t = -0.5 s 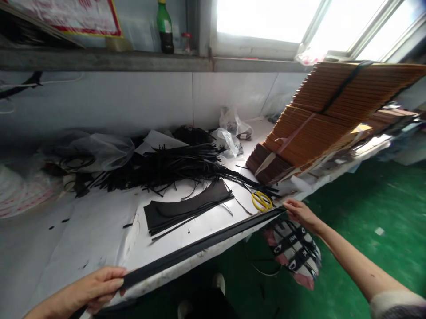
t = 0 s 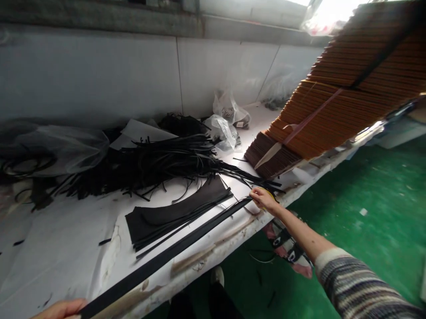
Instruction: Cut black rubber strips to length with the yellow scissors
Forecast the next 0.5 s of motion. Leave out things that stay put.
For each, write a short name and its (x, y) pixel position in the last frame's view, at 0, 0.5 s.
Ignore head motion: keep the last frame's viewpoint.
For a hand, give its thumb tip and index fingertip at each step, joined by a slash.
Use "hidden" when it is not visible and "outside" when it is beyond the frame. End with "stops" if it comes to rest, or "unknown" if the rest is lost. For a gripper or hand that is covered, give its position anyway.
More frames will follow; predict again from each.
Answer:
bundle of long black rubber strips: (170, 253) (170, 231)
right hand: (249, 192)/(254, 196) (236, 187)/(244, 191)

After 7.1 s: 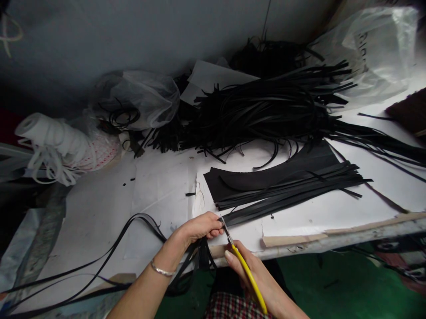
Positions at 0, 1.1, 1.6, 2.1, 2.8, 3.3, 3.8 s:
yellow-handled scissors: (241, 261) (243, 262) (309, 279) (418, 181) outside stops
bundle of long black rubber strips: (205, 237) (203, 241) (202, 247) (345, 278) hidden hidden hidden
left hand: (224, 227)/(222, 232) (230, 223)/(224, 228) (223, 224)/(215, 236) (386, 297)/(350, 291) unknown
right hand: (225, 253)/(227, 258) (227, 248)/(231, 254) (330, 284)/(306, 257) outside unknown

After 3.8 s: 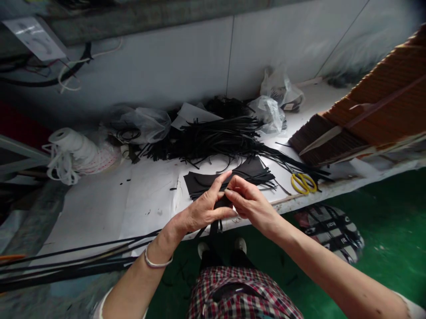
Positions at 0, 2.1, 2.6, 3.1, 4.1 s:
bundle of long black rubber strips: (223, 200) (353, 194) (266, 210) (231, 207) (218, 200)
left hand: (235, 210)/(231, 173) (334, 225)/(317, 231) (236, 242)/(229, 244) (206, 226)/(203, 230) (197, 209)/(195, 213)
right hand: (224, 190)/(234, 196) outside (339, 166)/(342, 175) (290, 174)/(295, 180) (267, 177)/(273, 181)

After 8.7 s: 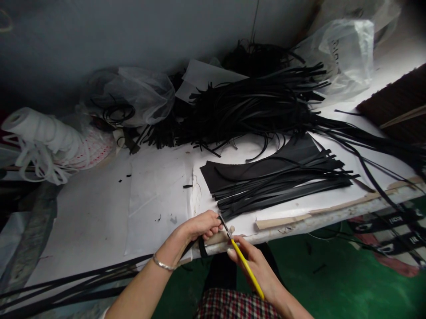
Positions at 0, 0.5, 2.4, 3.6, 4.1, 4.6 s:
yellow-handled scissors: (242, 259) (243, 262) (372, 165) (383, 168) stops
bundle of long black rubber strips: (202, 243) (202, 244) outside hidden hidden (339, 269)
left hand: (222, 226)/(221, 228) (226, 228)/(220, 229) (315, 255)/(298, 253) unknown
right hand: (229, 251)/(226, 243) (231, 252)/(226, 244) (415, 160)/(409, 161) unknown

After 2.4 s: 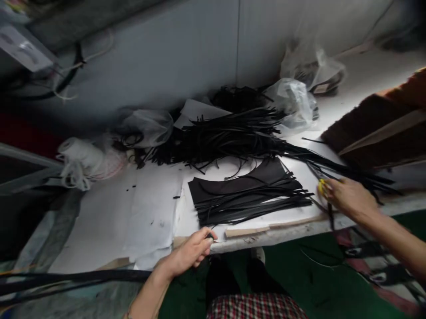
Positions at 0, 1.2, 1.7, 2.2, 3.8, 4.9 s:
bundle of long black rubber strips: (136, 276) outside outside (234, 251) (225, 219) (206, 226)
left hand: (214, 238)/(214, 240) outside outside (191, 274)/(191, 282) (192, 229)/(189, 235) (186, 235)/(186, 236)
right hand: (316, 185)/(316, 185) outside outside (365, 213)/(373, 216) (299, 198)/(304, 199) (294, 200)/(299, 200)

